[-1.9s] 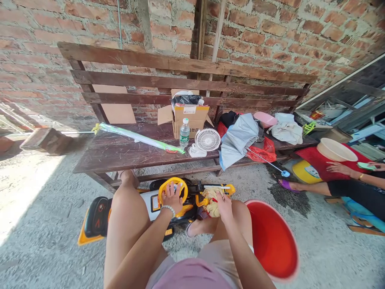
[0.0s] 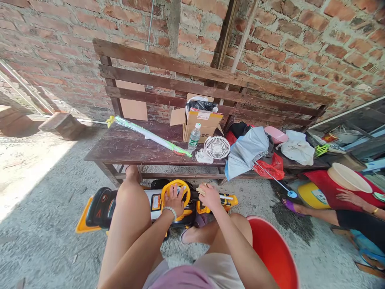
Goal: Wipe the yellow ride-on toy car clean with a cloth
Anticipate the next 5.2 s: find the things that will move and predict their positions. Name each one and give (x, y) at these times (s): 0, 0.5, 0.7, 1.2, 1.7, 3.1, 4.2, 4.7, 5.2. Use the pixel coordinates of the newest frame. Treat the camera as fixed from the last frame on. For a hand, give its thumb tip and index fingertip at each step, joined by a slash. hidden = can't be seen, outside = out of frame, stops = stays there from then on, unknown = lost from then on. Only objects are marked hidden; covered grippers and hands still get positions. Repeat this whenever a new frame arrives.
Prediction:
pale yellow cleaning cloth: (204, 193) (200, 186) (198, 183) (210, 185) (212, 189) (207, 191) (223, 203) (203, 183) (182, 187)
left hand: (183, 203)/(183, 187) (182, 204)/(183, 188) (183, 204)/(183, 187) (183, 204)/(183, 188) (182, 204)/(184, 188) (181, 204)/(183, 188) (180, 203)/(182, 188) (170, 200)/(166, 184) (167, 203)/(163, 188)

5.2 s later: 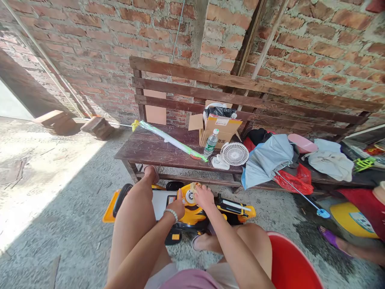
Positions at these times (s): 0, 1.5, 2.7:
pale yellow cleaning cloth: (197, 191) (197, 211) (192, 196)
left hand: (183, 205)/(179, 190) (187, 197)/(181, 189) (187, 209)/(177, 192)
right hand: (196, 194)/(196, 188) (202, 222)/(197, 211) (193, 204)/(189, 203)

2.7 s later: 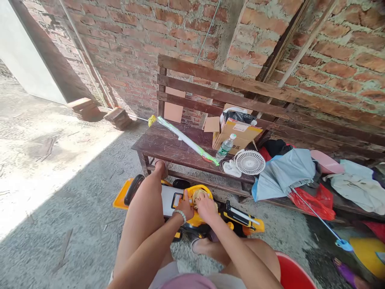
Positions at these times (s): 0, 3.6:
pale yellow cleaning cloth: (199, 197) (207, 203)
left hand: (193, 209)/(185, 190) (192, 193)/(191, 192)
right hand: (200, 205)/(196, 204) (203, 217)/(200, 206)

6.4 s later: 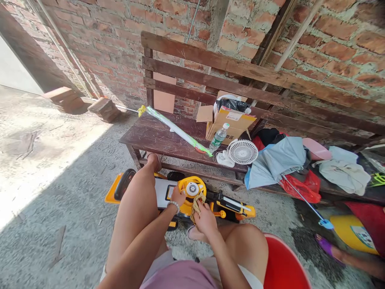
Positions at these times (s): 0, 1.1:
left hand: (185, 190)/(184, 188) (200, 186)/(199, 180)

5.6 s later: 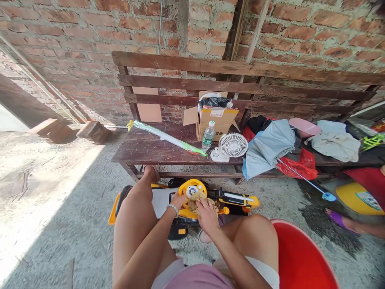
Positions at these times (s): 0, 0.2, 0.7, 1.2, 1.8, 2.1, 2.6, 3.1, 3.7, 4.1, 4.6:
pale yellow cleaning cloth: (199, 202) (202, 188) (199, 213) (204, 212) (221, 194) (244, 202) (226, 197) (222, 200) (247, 203) stops
left hand: (189, 190)/(186, 190) (189, 195)/(183, 194) (189, 195)/(184, 191) (188, 190)/(181, 186) (193, 201)/(194, 188) stops
right hand: (200, 215)/(194, 204) (203, 193)/(201, 182) (199, 203)/(201, 194) (205, 204)/(203, 199) (228, 192)/(227, 191) (246, 198)/(246, 197) (230, 201)/(225, 195) (224, 199)/(221, 192) (252, 193)/(251, 194) (255, 193)/(252, 195) (253, 196)/(252, 197)

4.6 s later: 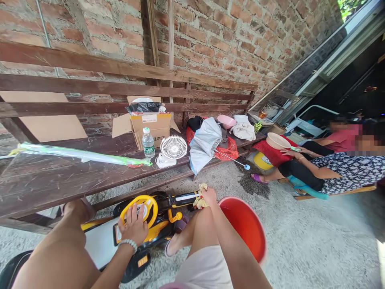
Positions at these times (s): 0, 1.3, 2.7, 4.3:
pale yellow cleaning cloth: (200, 197) (183, 210) (169, 193) (180, 212)
right hand: (204, 189)/(204, 190) (183, 211)/(182, 201) (174, 191)/(171, 189) (180, 210)/(178, 208)

